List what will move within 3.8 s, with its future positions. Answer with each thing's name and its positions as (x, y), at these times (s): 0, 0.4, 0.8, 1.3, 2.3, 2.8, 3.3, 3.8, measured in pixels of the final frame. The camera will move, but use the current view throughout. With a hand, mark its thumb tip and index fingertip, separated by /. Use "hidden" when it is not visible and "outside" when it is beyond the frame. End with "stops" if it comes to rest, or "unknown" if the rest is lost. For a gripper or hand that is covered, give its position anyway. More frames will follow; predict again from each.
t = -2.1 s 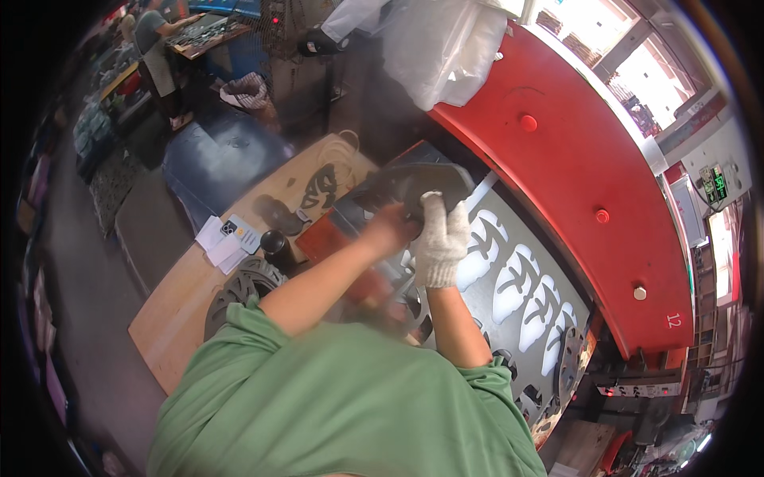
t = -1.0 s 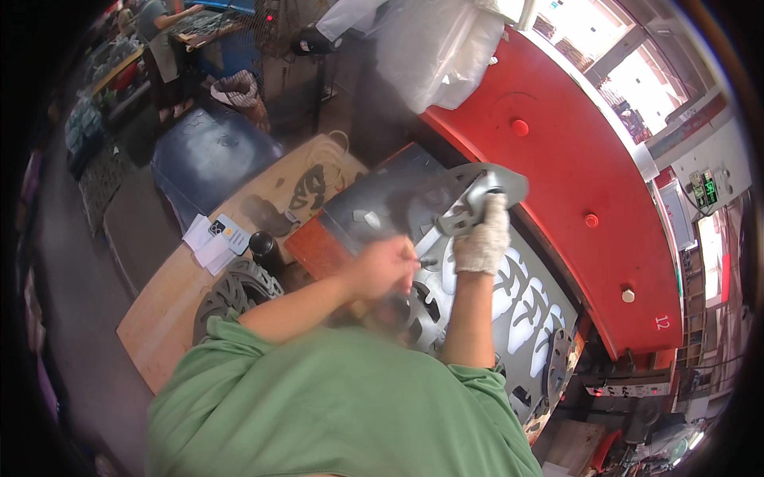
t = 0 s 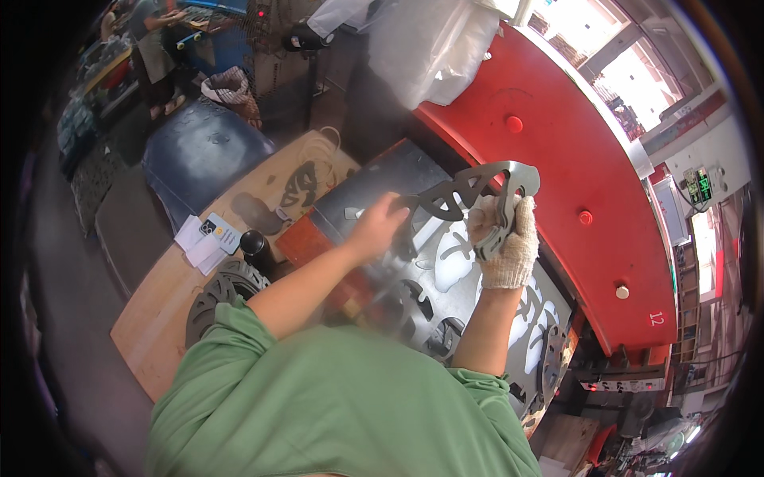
bunch of gray cut-out shoe pieces: (472, 197) (468, 204) (486, 200) (458, 207) (503, 176) (489, 190) (480, 188) (328, 197)
left hand: (403, 210)/(406, 204) (390, 218)/(395, 206) (384, 206)/(381, 197) (385, 215)/(385, 208) (384, 222)/(392, 213) (417, 245)/(421, 223) (406, 249)/(408, 223) (315, 176)/(336, 197)
right hand: (530, 195)/(510, 204) (507, 204)/(492, 209) (513, 204)/(496, 208) (469, 214)/(467, 217) (577, 183)/(553, 185) (553, 184)/(538, 182) (552, 181)/(536, 182) (395, 183)/(392, 170)

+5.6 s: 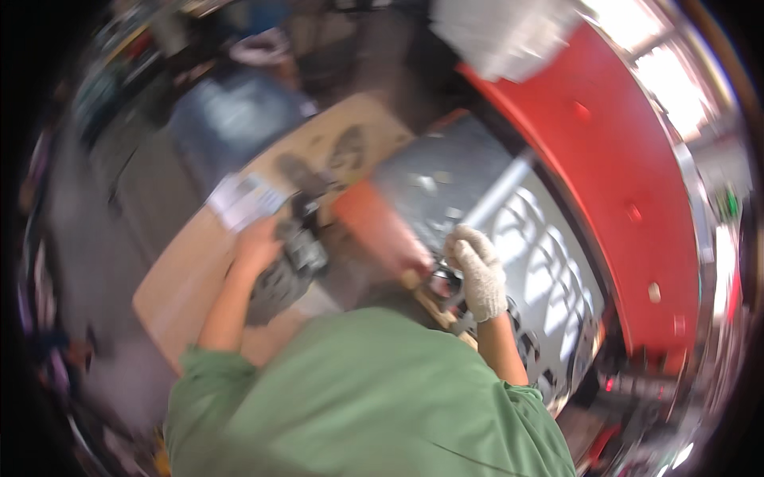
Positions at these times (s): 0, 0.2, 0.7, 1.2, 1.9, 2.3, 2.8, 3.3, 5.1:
gray sheet with cut-out holes: (525, 286) (525, 286) (538, 315) (536, 318) (530, 323) (509, 343) (488, 397) (389, 473) outside
metal cutting die: (583, 348) (583, 348) (586, 343) (584, 339) (582, 366) stops
left hand: (280, 244)/(275, 221) (269, 243)/(267, 208) (431, 253)/(429, 226) (457, 208)/(449, 204) (429, 262)/(432, 258) (411, 228)/(414, 229) (558, 305)/(551, 311) (476, 453)/(471, 454) (535, 417)/(549, 402)
right hand: (460, 243)/(455, 232) (528, 307)/(531, 299) (561, 358)/(586, 360) (567, 346)/(597, 341) (543, 383)/(555, 393) (540, 436)/(540, 418) outside outside (444, 441)/(444, 441)

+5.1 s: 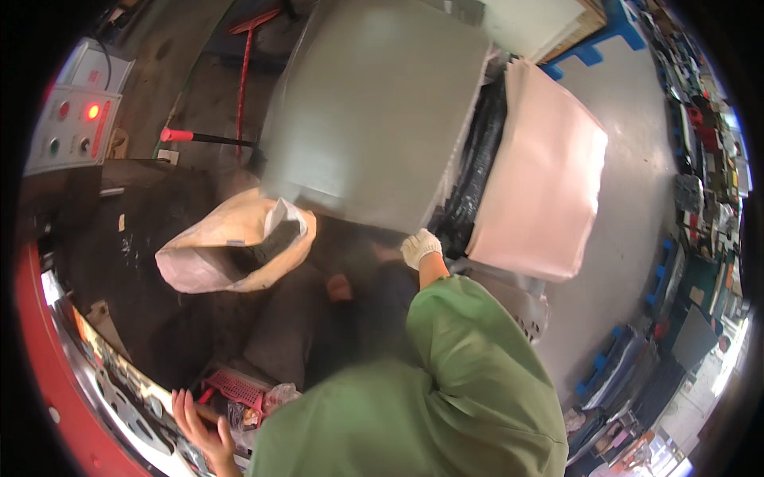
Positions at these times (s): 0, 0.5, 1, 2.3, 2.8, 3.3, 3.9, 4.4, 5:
large glossy gray sheet: (376, 113) (374, 108) (371, 88) (419, 43) (408, 376) outside (472, 475) outside outside
left hand: (221, 417)/(186, 394) (224, 422)/(181, 400) (228, 421)/(191, 398) (238, 389)/(198, 375) (270, 411)/(299, 376) (322, 459)/(335, 447) (371, 421)/(367, 412) unknown
right hand: (415, 236)/(415, 238) (429, 214)/(421, 217) (417, 173)/(422, 180) unknown

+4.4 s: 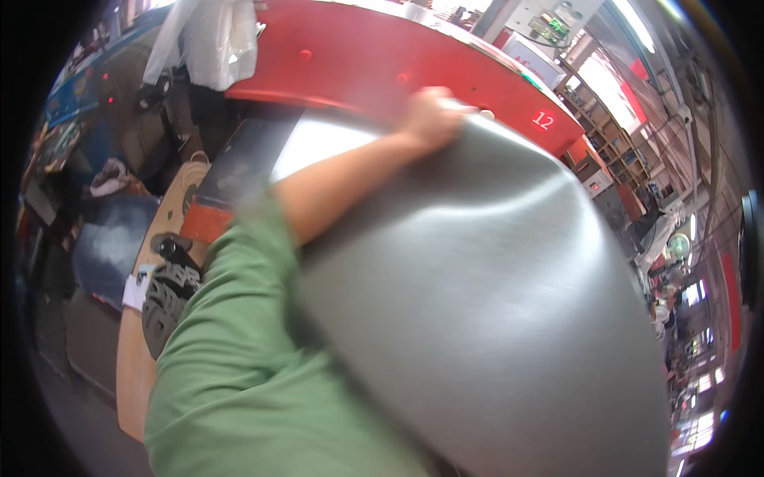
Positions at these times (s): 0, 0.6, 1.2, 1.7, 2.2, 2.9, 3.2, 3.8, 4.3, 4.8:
large glossy gray sheet: (489, 298) (343, 265) (336, 249) (366, 226) (390, 174) (385, 169) (390, 168) (387, 173) (389, 175) (366, 170)
metal cutting die: (477, 215) (477, 215) (477, 215) (477, 215) (477, 215) (477, 215) (480, 213) (478, 216) (496, 226) (504, 219)
left hand: (472, 115)/(453, 115) (256, 235)/(243, 225) (221, 250)/(213, 242) (273, 154)/(264, 152) (261, 178)/(254, 182) (274, 170)/(261, 165) (272, 170)/(261, 159) (271, 173)/(261, 165) (268, 173)/(259, 166) (273, 172)/(266, 168)
right hand: (593, 392)/(574, 398) (518, 323)/(509, 339) (440, 294)/(440, 281) (458, 201)/(455, 198) (456, 198)/(451, 196) (453, 209)/(466, 201) (475, 208)/(499, 208) (467, 210)/(485, 206) (517, 208)/(490, 211) (528, 211)/(496, 205)

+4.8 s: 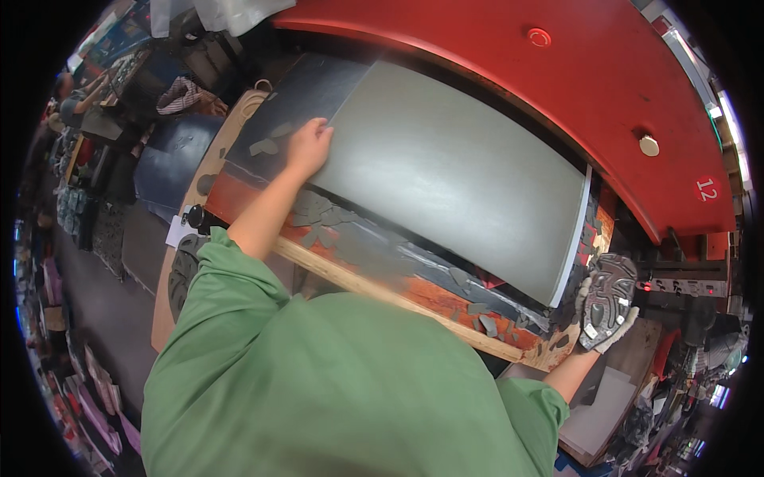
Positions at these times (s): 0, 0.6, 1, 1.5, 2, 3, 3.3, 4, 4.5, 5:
large glossy gray sheet: (448, 179) (406, 151) stops
metal cutting die: (606, 298) (515, 226) (413, 134) (410, 139) (412, 139) (386, 129) (384, 125) (398, 80) stops
sliding press tray with wooden handle: (412, 209) (412, 209) (412, 209) (412, 209) (412, 209) (412, 209) (412, 209) (437, 146) (460, 134) (451, 133)
left hand: (331, 130)/(324, 121) (315, 120)/(318, 112) (304, 140)/(306, 133) (314, 182)/(323, 165) (315, 187)/(320, 171) (330, 196)/(326, 163) (336, 193)/(329, 161) (375, 183)/(370, 166) (407, 133)/(398, 114) (409, 134)/(401, 113)
right hand: (636, 309)/(607, 273) (533, 210)/(529, 183) (370, 122)/(427, 95) (365, 133)/(410, 109) (365, 135)/(408, 107) (346, 114)/(394, 89) (367, 143)/(401, 116) (449, 191)/(457, 188) (633, 161)/(626, 171) (499, 155)/(507, 163)

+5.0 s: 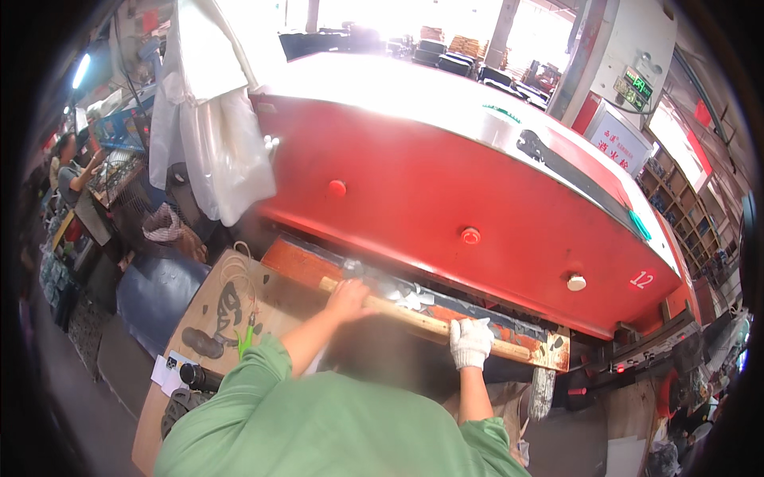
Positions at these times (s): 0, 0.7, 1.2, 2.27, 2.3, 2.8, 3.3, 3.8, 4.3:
metal cutting die: (362, 273) (362, 273) (343, 325) (390, 331) (392, 331) (394, 332) (398, 332) (396, 331) (415, 337)
sliding press tray with wooden handle: (412, 298) (395, 329) (388, 353) stops
single gray cut-out shoe piece: hidden hidden hidden (379, 331) (381, 330) (384, 327) (319, 313) (190, 238) (280, 319)
left hand: (374, 313)/(366, 294) (335, 344)/(331, 324) (319, 392)/(315, 364) (382, 358)/(373, 343) (379, 354)/(371, 344) (393, 338)/(386, 336) (294, 274)/(290, 278) (190, 183)/(196, 192) (269, 305)/(262, 300)
right hand: (454, 322)/(461, 326) (415, 326)/(433, 317) (307, 329)/(345, 297) (394, 330)/(399, 297) (397, 329)/(401, 297) (402, 330)/(404, 300) (410, 327)/(407, 298) (416, 319)/(404, 307) (448, 329)/(420, 309)

